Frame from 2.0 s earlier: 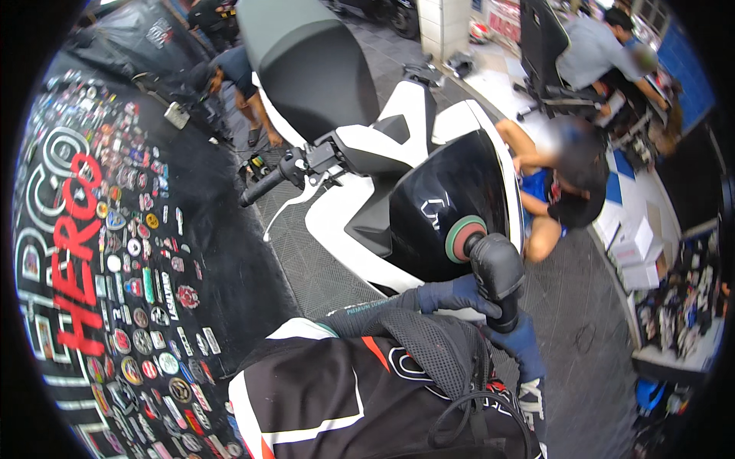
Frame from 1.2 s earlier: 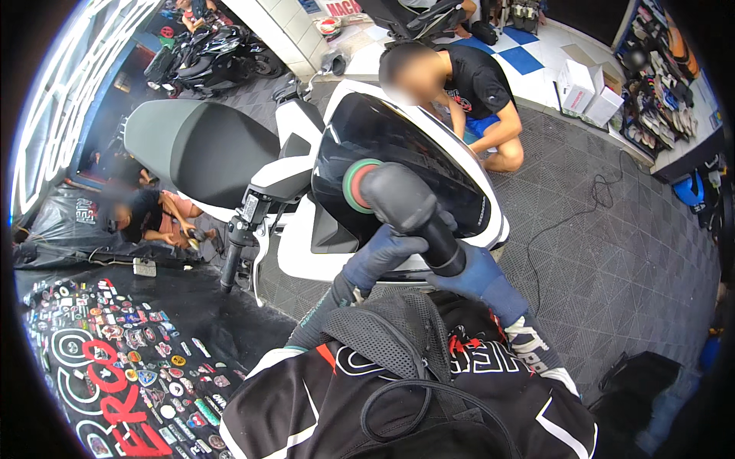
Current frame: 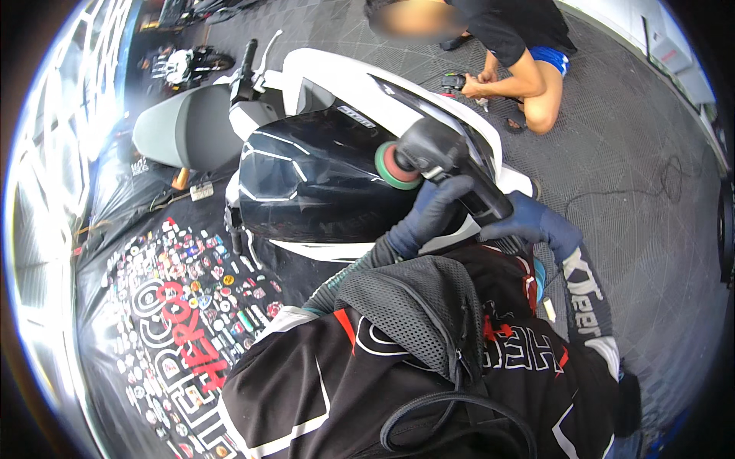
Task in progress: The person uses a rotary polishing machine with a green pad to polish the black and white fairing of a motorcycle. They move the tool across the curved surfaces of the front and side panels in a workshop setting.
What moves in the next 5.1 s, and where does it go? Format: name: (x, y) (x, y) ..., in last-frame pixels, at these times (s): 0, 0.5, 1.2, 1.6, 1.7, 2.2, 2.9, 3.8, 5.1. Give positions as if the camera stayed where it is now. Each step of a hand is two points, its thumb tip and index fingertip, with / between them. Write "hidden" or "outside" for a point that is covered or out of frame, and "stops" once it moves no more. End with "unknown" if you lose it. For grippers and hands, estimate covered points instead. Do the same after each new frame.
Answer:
black rotary polisher with green pad: (446, 161) (290, 216) (366, 191) (339, 249) (359, 243) (442, 254) (415, 258) (369, 228) (294, 233)
left hand: (462, 181)/(472, 165) (295, 239)/(308, 182) (371, 223)/(394, 172) (340, 292)/(367, 246) (358, 290)/(385, 252) (436, 287)/(456, 277) (399, 306)/(424, 280) (370, 281)/(394, 239) (285, 274)/(297, 227)
right hand: (481, 235)/(484, 220) (365, 250)/(383, 203) (416, 249)/(436, 206) (383, 290)/(405, 255) (388, 293)/(410, 265) (421, 299)/(436, 285) (421, 304)/(439, 279) (401, 288)/(427, 254) (348, 276)/(376, 234)

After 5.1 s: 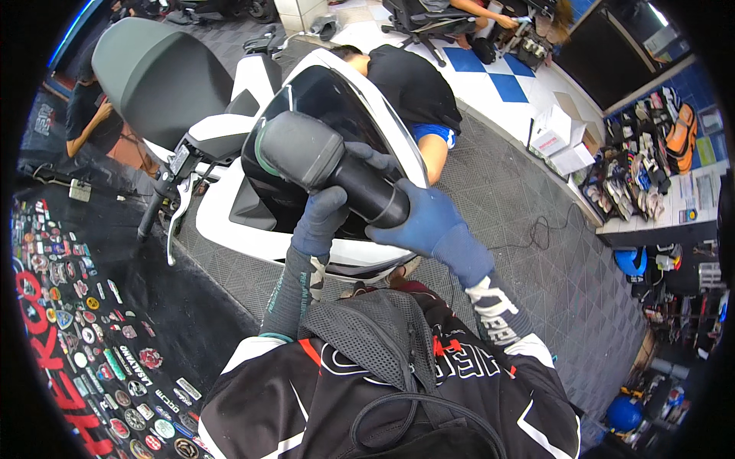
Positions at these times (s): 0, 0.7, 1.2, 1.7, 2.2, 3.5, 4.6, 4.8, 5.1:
black rotary polisher with green pad: (331, 168) (424, 237) (324, 180) (424, 262) (289, 208) (373, 263) (425, 264) (424, 256) (366, 228)
left hand: (342, 192)/(368, 147) (436, 265)/(443, 253) (328, 209)/(358, 164) (431, 275)/(439, 275) (267, 216)/(319, 183) (375, 302)/(393, 273) (426, 277)/(430, 278) (426, 268)/(430, 268) (389, 263)/(397, 227)
right hand: (371, 235)/(396, 199) (419, 292)/(423, 278) (361, 261)/(353, 233) (414, 308)/(395, 301) (311, 277)/(304, 255) (370, 314)/(367, 293) (410, 303)/(393, 300) (413, 298)/(393, 293) (387, 288)/(374, 272)

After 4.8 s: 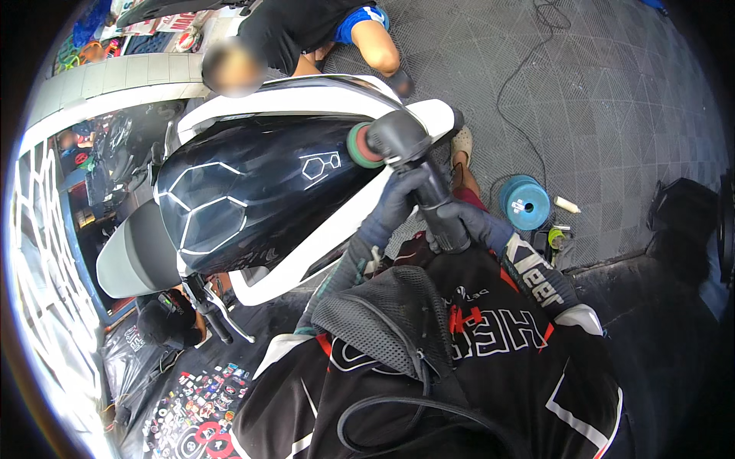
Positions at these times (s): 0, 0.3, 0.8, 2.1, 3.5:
black rotary polisher with green pad: (411, 161) (301, 217) (392, 151) (303, 163) (270, 235)
left hand: (419, 174)/(432, 164) (327, 240)/(327, 185) (414, 173)/(412, 153) (347, 133)/(337, 106) (305, 267)/(295, 224)
right hand: (437, 213)/(421, 218) (375, 244)/(369, 228) (443, 198)/(435, 204) (390, 164)/(366, 168) (315, 283)/(298, 226)

